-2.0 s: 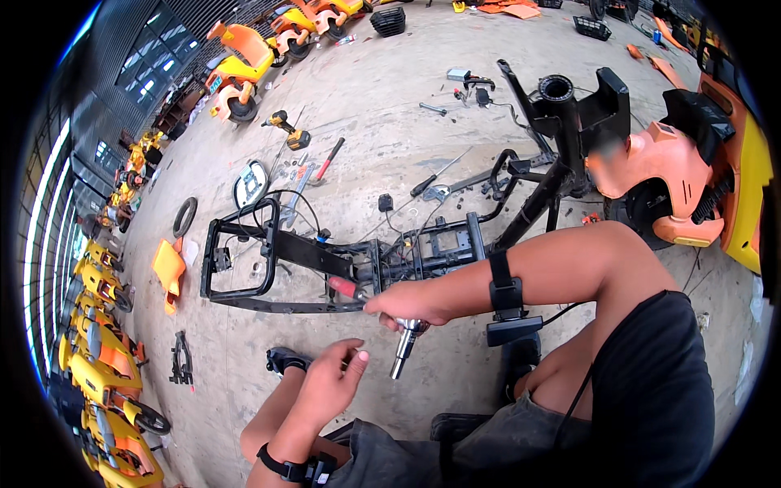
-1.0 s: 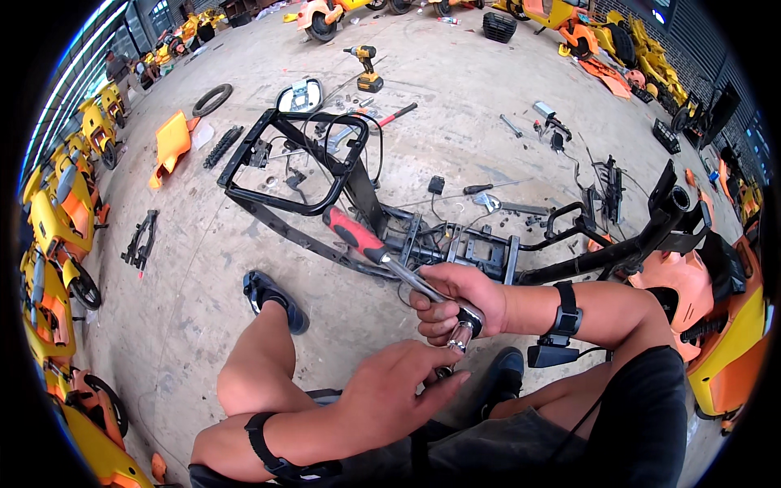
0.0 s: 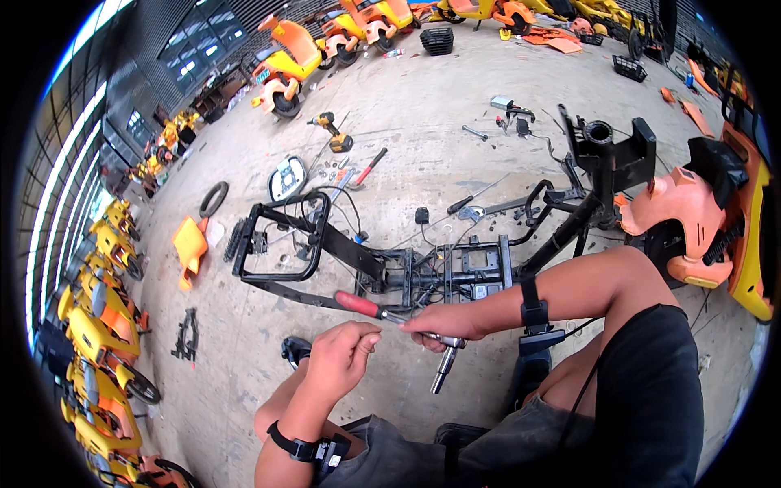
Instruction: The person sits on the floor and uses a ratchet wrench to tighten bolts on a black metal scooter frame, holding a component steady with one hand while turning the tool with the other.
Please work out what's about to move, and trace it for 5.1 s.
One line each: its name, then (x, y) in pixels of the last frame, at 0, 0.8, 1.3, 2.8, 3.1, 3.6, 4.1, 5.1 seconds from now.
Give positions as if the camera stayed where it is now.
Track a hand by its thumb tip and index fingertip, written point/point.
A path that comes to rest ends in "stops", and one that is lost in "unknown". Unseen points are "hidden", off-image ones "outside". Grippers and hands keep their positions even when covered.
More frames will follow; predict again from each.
ratchet wrench with red and black handle: (393, 317) (437, 319) (406, 319) (425, 312) (423, 303) (425, 303) (451, 313) (445, 306)
left hand: (377, 344)/(375, 336) (460, 349)/(451, 341) (435, 311)/(417, 314) (461, 306)/(450, 291) (462, 309)/(459, 294) (464, 305)/(466, 293) (477, 304)/(456, 294) (468, 304)/(457, 297)
right hand: (401, 328)/(424, 343) (465, 345)/(462, 339) (446, 287)/(445, 278) (470, 277)/(468, 272) (485, 271)/(483, 267) (482, 274)/(480, 269) (482, 254)/(481, 252) (508, 222)/(508, 221)

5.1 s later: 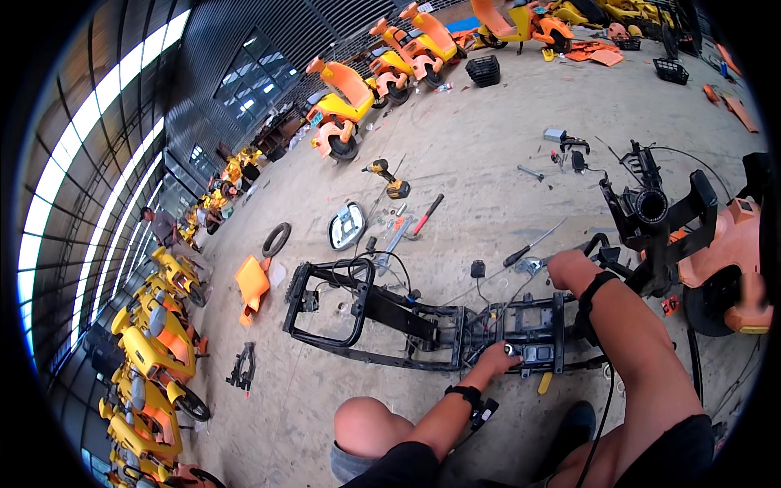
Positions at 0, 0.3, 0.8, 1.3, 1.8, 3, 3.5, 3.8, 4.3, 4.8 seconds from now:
ratchet wrench with red and black handle: (495, 364) (470, 370) (480, 339) (496, 365) (475, 349) (479, 345) (499, 373) (491, 391) (504, 376) hidden
left hand: (519, 363)/(509, 354) (514, 366)/(509, 352) (507, 367)/(513, 352) (516, 369)/(501, 370) (506, 360)/(510, 357) (513, 361)/(518, 356) (512, 383)/(502, 376) (522, 376)/(512, 369) (525, 368)/(504, 347) (519, 365)/(514, 352)
right hand: (562, 280)/(563, 277) (556, 288)/(558, 285) (551, 291)/(549, 285) (550, 279)/(548, 274) (563, 281)/(562, 276) (581, 285)/(579, 281) (569, 282)/(569, 279) (574, 286)/(573, 281) (571, 290)/(569, 284) (576, 291)/(575, 284)

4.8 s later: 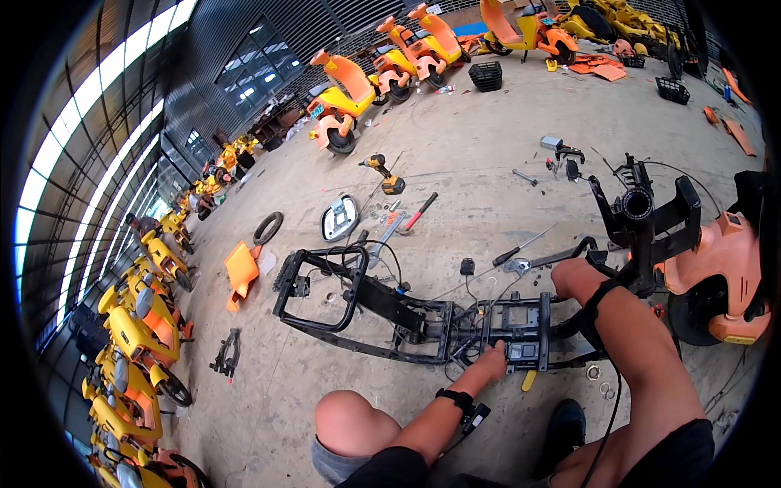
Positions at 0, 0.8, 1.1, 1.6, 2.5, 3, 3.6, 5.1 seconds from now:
ratchet wrench with red and black handle: hidden hidden (463, 377) (454, 365) (469, 382) (451, 356) (473, 389) (470, 387)
left hand: (504, 362)/(500, 349) (506, 363)/(503, 347) (503, 369)/(504, 348) (494, 370)/(498, 349) (496, 363)/(490, 351) (487, 365)/(497, 353) (503, 364)/(491, 352) (495, 361)/(482, 348)

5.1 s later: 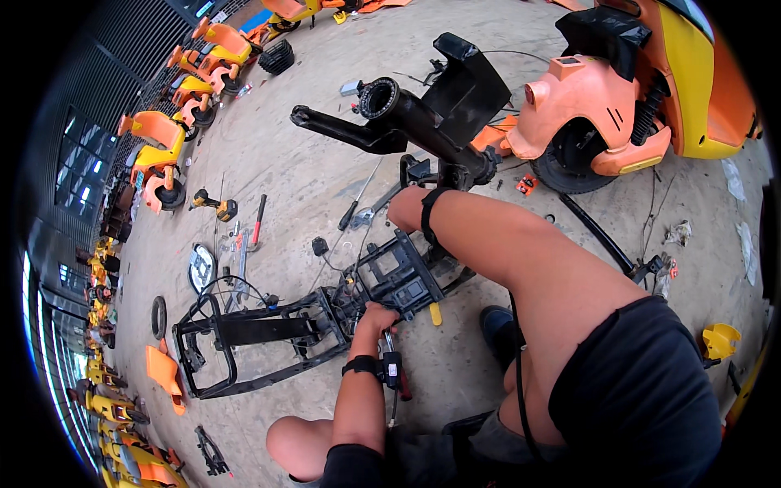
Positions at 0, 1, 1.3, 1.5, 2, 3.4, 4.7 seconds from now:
ratchet wrench with red and black handle: (392, 350) (364, 334) (356, 329) hidden hidden hidden (386, 353)
left hand: (396, 315)/(377, 311) (400, 315)/(391, 302) (396, 312)/(397, 301) (403, 309)/(386, 304) (399, 313)/(385, 305) (396, 319)/(385, 311) (394, 319)/(389, 321)
right hand: (411, 222)/(408, 221) (394, 235)/(391, 232) (411, 232)/(407, 228) (410, 231)/(406, 228) (400, 233)/(397, 229) (390, 225)/(390, 225) (389, 225)/(388, 224)

